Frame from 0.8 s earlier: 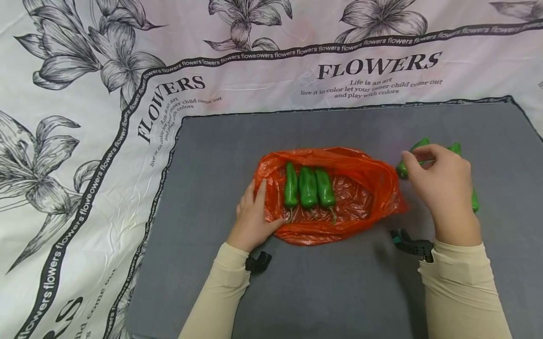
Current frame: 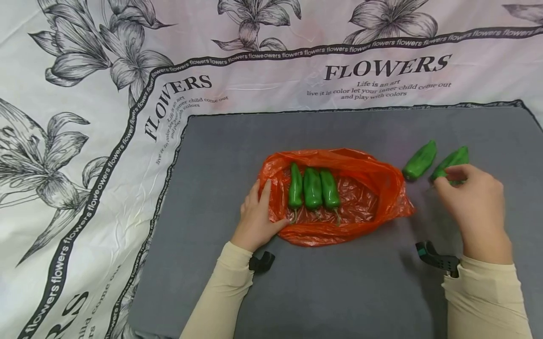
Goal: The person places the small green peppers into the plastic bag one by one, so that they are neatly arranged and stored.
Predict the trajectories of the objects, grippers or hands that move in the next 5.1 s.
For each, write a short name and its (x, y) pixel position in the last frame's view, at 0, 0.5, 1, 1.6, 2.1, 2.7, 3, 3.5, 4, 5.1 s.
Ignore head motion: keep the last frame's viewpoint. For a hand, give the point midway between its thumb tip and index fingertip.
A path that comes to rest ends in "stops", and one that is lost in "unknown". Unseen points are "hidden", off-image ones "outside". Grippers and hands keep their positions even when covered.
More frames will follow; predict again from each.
slender green pepper: (473, 193) (473, 193) (473, 193) (472, 187) (476, 187) (469, 186) (465, 184) (448, 179) (437, 170) (406, 157)
right hand: (449, 176) (461, 186) (478, 192) (477, 196) (483, 197) (477, 196) (473, 192) (454, 185) (449, 174) (417, 160)

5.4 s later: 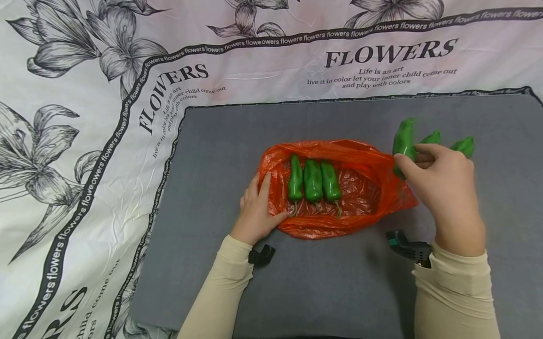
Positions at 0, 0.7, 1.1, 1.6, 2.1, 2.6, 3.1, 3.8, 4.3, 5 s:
slender green pepper: (404, 146) (365, 159) (349, 170) (343, 180) (347, 179) (347, 178) (347, 178) (346, 176) (346, 182) (346, 182)
right hand: (406, 150) (366, 166) (351, 182) (347, 189) (353, 192) (350, 186) (350, 183) (350, 180) (342, 178) (377, 152)

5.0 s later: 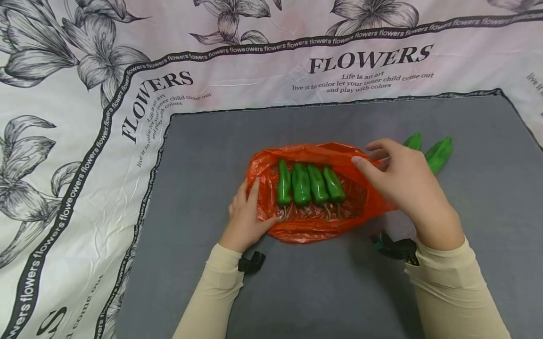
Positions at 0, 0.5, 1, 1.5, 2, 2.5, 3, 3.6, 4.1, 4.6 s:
medium green pepper: (411, 144) (411, 144) (411, 144) (411, 144) (411, 144) (411, 144) (401, 151) (400, 150) (402, 147) (396, 137)
right hand: (360, 155) (384, 141) (401, 143) (406, 151) (409, 155) (406, 158) (405, 153) (403, 165) (406, 155) (402, 153)

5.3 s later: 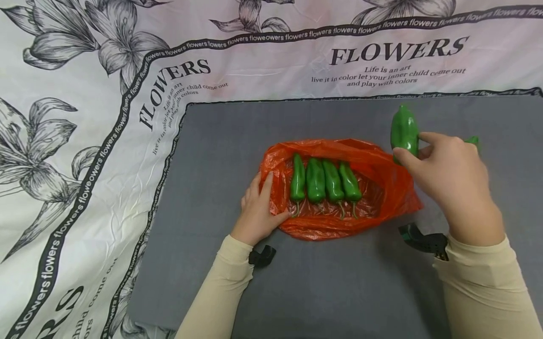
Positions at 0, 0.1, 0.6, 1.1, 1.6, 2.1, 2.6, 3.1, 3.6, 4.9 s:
medium green pepper: (405, 134) (398, 135) (367, 143) (350, 149) (333, 157) (318, 169) (313, 173) stops
right hand: (406, 146) (401, 145) (368, 151) (351, 153) (335, 165) (322, 180) (317, 182) (314, 190) (314, 189) (337, 161)

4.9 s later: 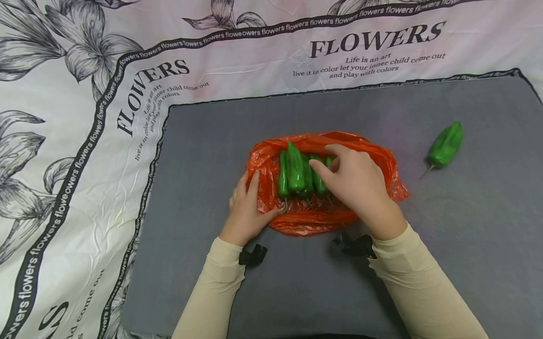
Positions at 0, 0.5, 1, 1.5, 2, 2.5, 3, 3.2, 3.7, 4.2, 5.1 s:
plump green pepper: (445, 145) (445, 145) (445, 145) (445, 145) (445, 145) (445, 145) (445, 145) (445, 145) (445, 145) (446, 141) (443, 132)
right hand: (320, 156) (338, 143) (357, 137) (398, 125) (422, 122) (442, 123) (446, 131) (451, 134) (452, 139) (454, 142) (456, 134)

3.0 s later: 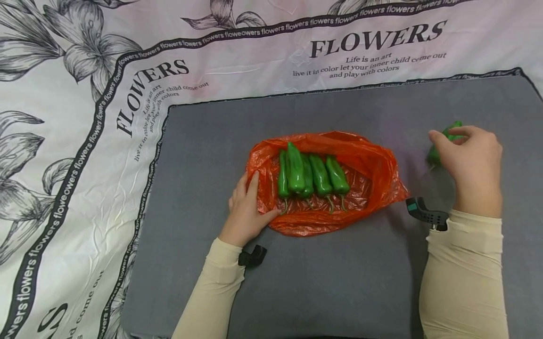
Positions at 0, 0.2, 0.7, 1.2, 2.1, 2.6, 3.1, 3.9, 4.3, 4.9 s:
plump green pepper: (444, 144) (444, 144) (444, 144) (447, 143) (443, 134) (443, 125) (419, 123) (388, 125) (366, 132) (329, 153)
right hand: (447, 131) (452, 134) (453, 140) (455, 143) (457, 135) (459, 125) (430, 125) (394, 126) (368, 137) (331, 166)

